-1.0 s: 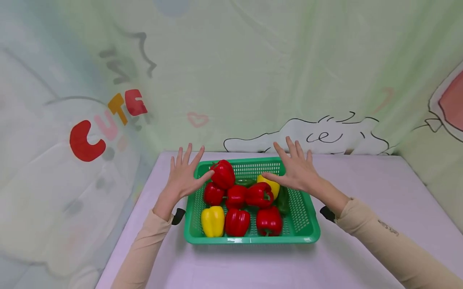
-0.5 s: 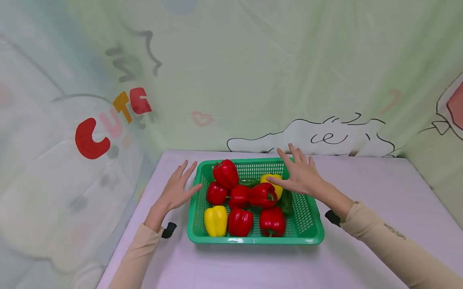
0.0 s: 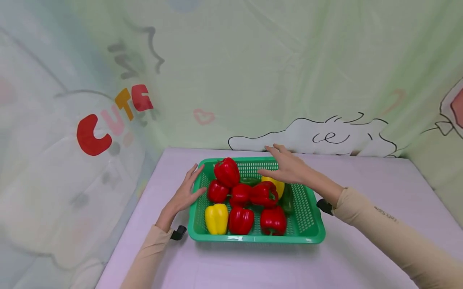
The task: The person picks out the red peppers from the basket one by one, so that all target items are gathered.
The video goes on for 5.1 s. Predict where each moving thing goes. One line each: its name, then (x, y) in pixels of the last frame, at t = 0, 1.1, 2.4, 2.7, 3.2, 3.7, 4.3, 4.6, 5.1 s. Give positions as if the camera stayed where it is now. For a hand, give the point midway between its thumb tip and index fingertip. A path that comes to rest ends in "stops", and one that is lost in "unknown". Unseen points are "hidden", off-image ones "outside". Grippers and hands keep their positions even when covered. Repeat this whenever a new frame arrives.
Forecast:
red bell pepper: (227, 172) (225, 173) (275, 153) (300, 150) (323, 154) (333, 171) (339, 177) (340, 178) (343, 178)
right hand: (272, 159) (233, 165) (288, 149) (312, 146) (335, 151) (347, 168) (351, 174) (352, 173) (341, 165)

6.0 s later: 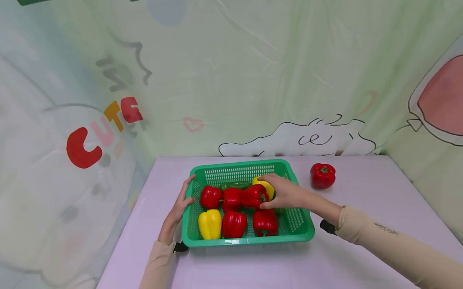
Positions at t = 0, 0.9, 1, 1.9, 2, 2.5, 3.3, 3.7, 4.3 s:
red bell pepper: (255, 197) (256, 196) (257, 196) (277, 177) (282, 174) (308, 171) (327, 191) (328, 196) (329, 199)
right hand: (270, 193) (265, 198) (265, 197) (286, 175) (293, 173) (317, 169) (337, 190) (339, 194) (340, 196)

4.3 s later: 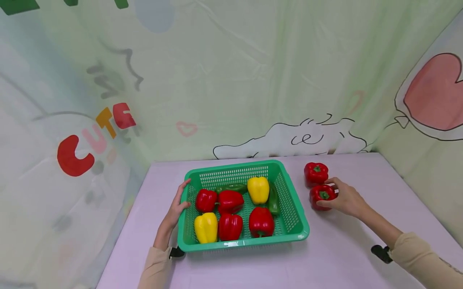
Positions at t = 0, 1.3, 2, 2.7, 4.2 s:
red bell pepper: (230, 201) (230, 201) (230, 201) (237, 199) (259, 159)
right hand: (333, 194) (291, 169) (228, 199) (238, 195) (271, 156)

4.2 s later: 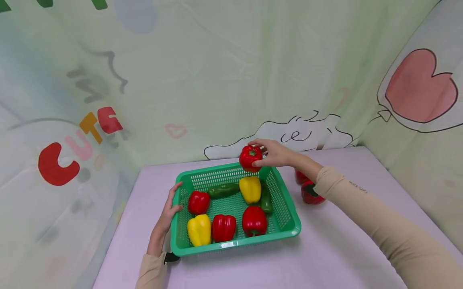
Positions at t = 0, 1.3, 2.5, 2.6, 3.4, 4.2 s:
red bell pepper: (250, 158) (299, 149) (300, 152) stops
right hand: (262, 154) (313, 147) (314, 148) (315, 147) (246, 164) (209, 197)

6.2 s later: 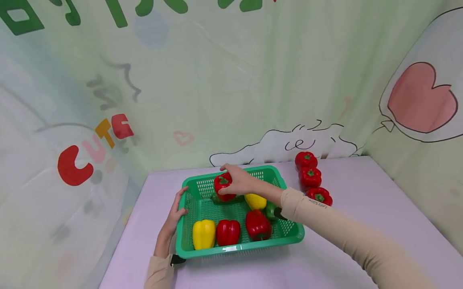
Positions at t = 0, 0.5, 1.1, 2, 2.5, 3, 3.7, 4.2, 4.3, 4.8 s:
red bell pepper: (224, 186) (255, 179) (290, 170) (328, 146) (331, 151) (330, 157) (329, 162) stops
right hand: (230, 181) (262, 175) (298, 166) (339, 143) (341, 147) (341, 153) (339, 158) (338, 161) (337, 160) (337, 151)

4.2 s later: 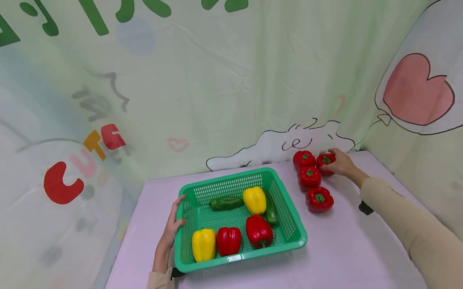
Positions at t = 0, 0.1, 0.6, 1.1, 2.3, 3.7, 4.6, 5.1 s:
red bell pepper: (259, 231) (259, 231) (259, 231) (259, 231) (254, 233) (257, 194) (267, 189) (302, 166)
right hand: (336, 159) (336, 158) (335, 149) (297, 158) (267, 228) (265, 190) (276, 186) (312, 158)

